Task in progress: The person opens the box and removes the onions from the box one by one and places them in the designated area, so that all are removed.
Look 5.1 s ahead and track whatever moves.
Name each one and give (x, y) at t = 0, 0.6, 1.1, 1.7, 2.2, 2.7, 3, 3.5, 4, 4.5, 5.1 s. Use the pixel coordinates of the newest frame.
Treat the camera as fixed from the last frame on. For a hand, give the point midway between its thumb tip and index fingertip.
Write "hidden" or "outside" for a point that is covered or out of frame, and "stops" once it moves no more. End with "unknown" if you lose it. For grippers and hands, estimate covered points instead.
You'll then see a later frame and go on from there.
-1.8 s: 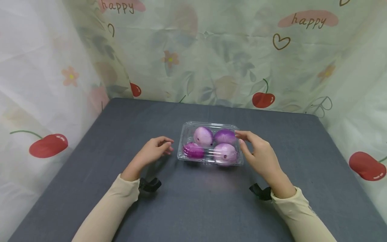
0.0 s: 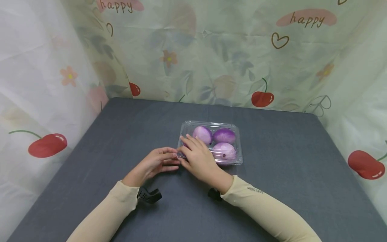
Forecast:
right hand: (179, 153) (180, 154) (180, 154) (181, 152) (181, 151) (181, 149) (181, 149) (183, 150) (201, 151) (222, 151) (226, 145)

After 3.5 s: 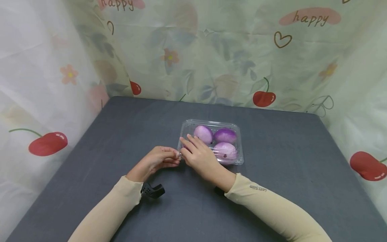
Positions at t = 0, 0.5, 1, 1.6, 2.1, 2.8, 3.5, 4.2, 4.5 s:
clear plastic clamshell box: (212, 142) (211, 141) (211, 141) (210, 141) (209, 140) (210, 135) stops
right hand: (184, 150) (202, 151) (223, 151) (227, 145) (229, 134) (235, 100) (238, 99) (238, 114) (237, 117)

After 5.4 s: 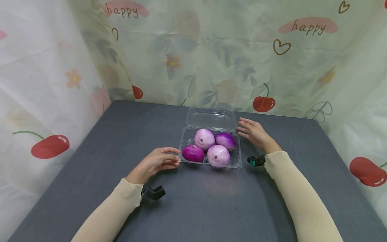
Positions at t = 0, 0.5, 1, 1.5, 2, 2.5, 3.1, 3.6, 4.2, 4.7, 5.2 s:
purple onion: (218, 156) (218, 156) (218, 156) (218, 156) (217, 155) (217, 156) (217, 153) (224, 145) (239, 135) (254, 131) (260, 134)
right hand: (239, 120) (249, 106) (226, 135) (219, 147) (217, 153) (217, 154) (217, 152) (223, 145) (238, 133) (253, 129) (257, 130)

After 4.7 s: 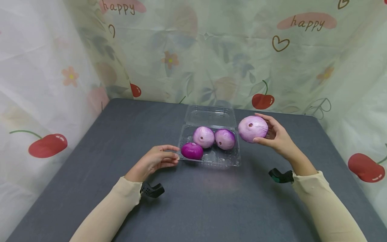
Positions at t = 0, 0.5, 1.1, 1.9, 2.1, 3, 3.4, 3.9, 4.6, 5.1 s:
right hand: (252, 127) (256, 128) (254, 126) (254, 124) (253, 126) (250, 133) (250, 133) (250, 133) (252, 131) (256, 119)

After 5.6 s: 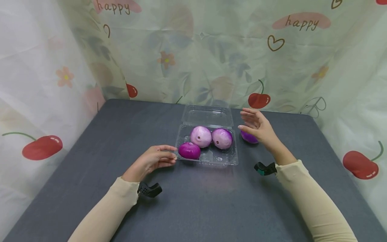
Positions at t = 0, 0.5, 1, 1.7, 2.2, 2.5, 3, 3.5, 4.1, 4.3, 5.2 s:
purple onion: (222, 139) (222, 139) (222, 140) (222, 143) (222, 141) (226, 137) (235, 127) (250, 124) (264, 122) (267, 122) (276, 129)
right hand: (239, 118) (225, 130) (221, 134) (221, 142) (221, 140) (223, 135) (235, 125) (249, 121) (263, 120) (265, 120) (271, 126)

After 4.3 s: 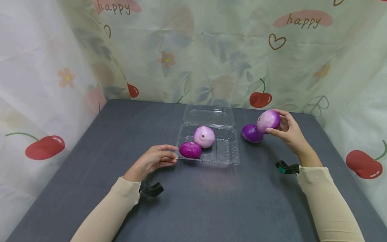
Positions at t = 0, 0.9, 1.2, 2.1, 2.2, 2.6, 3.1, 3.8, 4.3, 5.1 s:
purple onion: (268, 122) (278, 128) (277, 131) (274, 134) stops
right hand: (266, 120) (272, 125) (272, 129) unknown

